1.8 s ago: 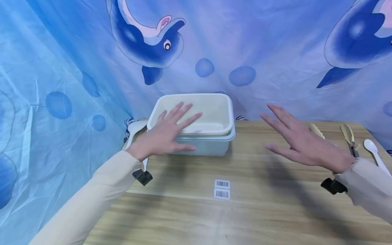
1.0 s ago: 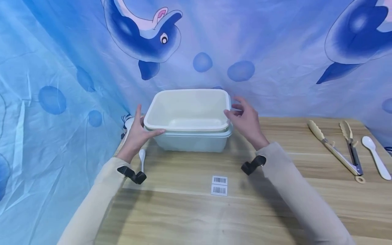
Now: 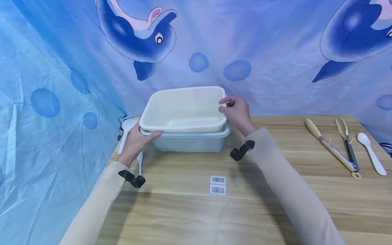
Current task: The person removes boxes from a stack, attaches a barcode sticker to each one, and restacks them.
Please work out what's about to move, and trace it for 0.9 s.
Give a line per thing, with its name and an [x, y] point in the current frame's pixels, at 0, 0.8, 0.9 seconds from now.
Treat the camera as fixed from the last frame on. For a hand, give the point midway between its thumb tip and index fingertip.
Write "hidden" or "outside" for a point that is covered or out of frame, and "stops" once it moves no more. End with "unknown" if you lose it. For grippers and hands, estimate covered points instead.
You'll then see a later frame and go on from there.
right hand: [218, 106] [217, 98] [217, 95]

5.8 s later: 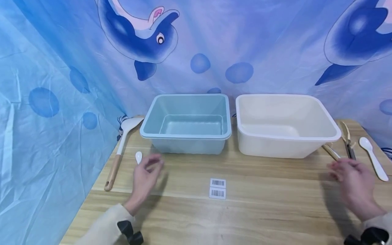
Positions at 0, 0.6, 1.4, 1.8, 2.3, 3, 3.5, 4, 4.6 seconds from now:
barcode sticker: [218, 183] [218, 183] [219, 181] [222, 178] [229, 177] [225, 173] [221, 177] [223, 181] [230, 180]
barcode sticker: [217, 193] [217, 193] [220, 192] [221, 189] [227, 189] [226, 187] [224, 189] [225, 190] [227, 193]
pale blue sticker backing paper: [217, 189] [217, 189] [219, 187] [221, 184] [228, 183] [225, 180] [223, 185] [224, 187] [226, 186]
left hand: [158, 159] [199, 184] [209, 187] [210, 185] [217, 185] [216, 183] [218, 185] [220, 186] [218, 189]
right hand: [331, 163] [250, 184] [222, 186] [224, 186] [232, 186] [224, 182] [219, 183] [220, 184] [226, 181]

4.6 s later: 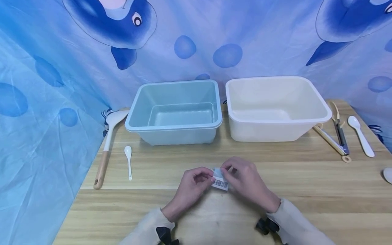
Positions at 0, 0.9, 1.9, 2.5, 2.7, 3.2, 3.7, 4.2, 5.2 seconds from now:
barcode sticker: [223, 171] [231, 160] [221, 161] [219, 153] [216, 155] [204, 156] [177, 150] [173, 142] [174, 139]
left hand: [212, 180] [208, 182] [218, 158] [211, 156] [207, 159] [193, 161] [166, 155] [164, 147] [163, 144]
right hand: [219, 172] [234, 157] [220, 162] [223, 158] [225, 155] [207, 158] [182, 153] [177, 148] [179, 146]

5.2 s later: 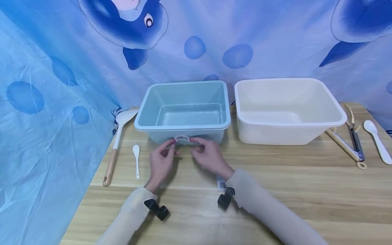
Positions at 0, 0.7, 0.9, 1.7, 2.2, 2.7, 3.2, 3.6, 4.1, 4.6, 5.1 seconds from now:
barcode sticker: [222, 185] [222, 185] [222, 185] [222, 185] [222, 185] [227, 184] [227, 180] [227, 173] [230, 169] [228, 171] [230, 173]
pale blue sticker backing paper: [220, 181] [220, 181] [220, 181] [220, 181] [220, 181] [227, 179] [228, 175] [230, 169] [232, 166] [230, 170] [231, 169]
left hand: [171, 144] [175, 144] [176, 144] [182, 150] [206, 172] [216, 182] [218, 179] [218, 173] [224, 168] [225, 171] [225, 172]
right hand: [187, 146] [178, 147] [177, 148] [190, 149] [229, 169] [229, 182] [230, 179] [230, 172] stops

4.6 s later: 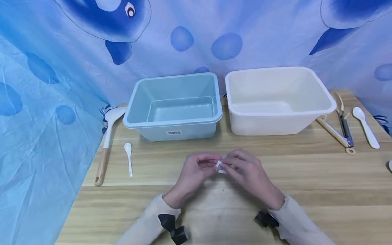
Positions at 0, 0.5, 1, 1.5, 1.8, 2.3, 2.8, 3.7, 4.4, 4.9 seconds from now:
barcode sticker: [219, 166] [221, 168] [225, 166] [228, 166] [228, 167] [225, 168] [218, 154] [253, 148] [276, 131] [274, 126]
pale blue sticker backing paper: [220, 165] [222, 164] [219, 165] [218, 170] [218, 174] stops
left hand: [217, 165] [218, 166] [213, 161] [211, 164] [212, 163] [219, 169] [208, 156] [242, 147] [265, 136] [265, 134]
right hand: [219, 166] [220, 167] [221, 169] [226, 166] [226, 166] [223, 169] [229, 154] [260, 148] [282, 134] [280, 128]

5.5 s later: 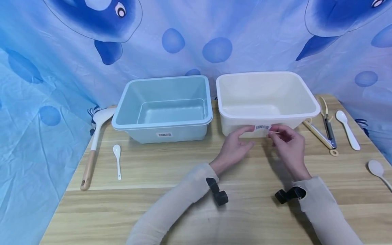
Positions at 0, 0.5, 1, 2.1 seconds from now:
right hand: [270, 130] [266, 131] [260, 132] unknown

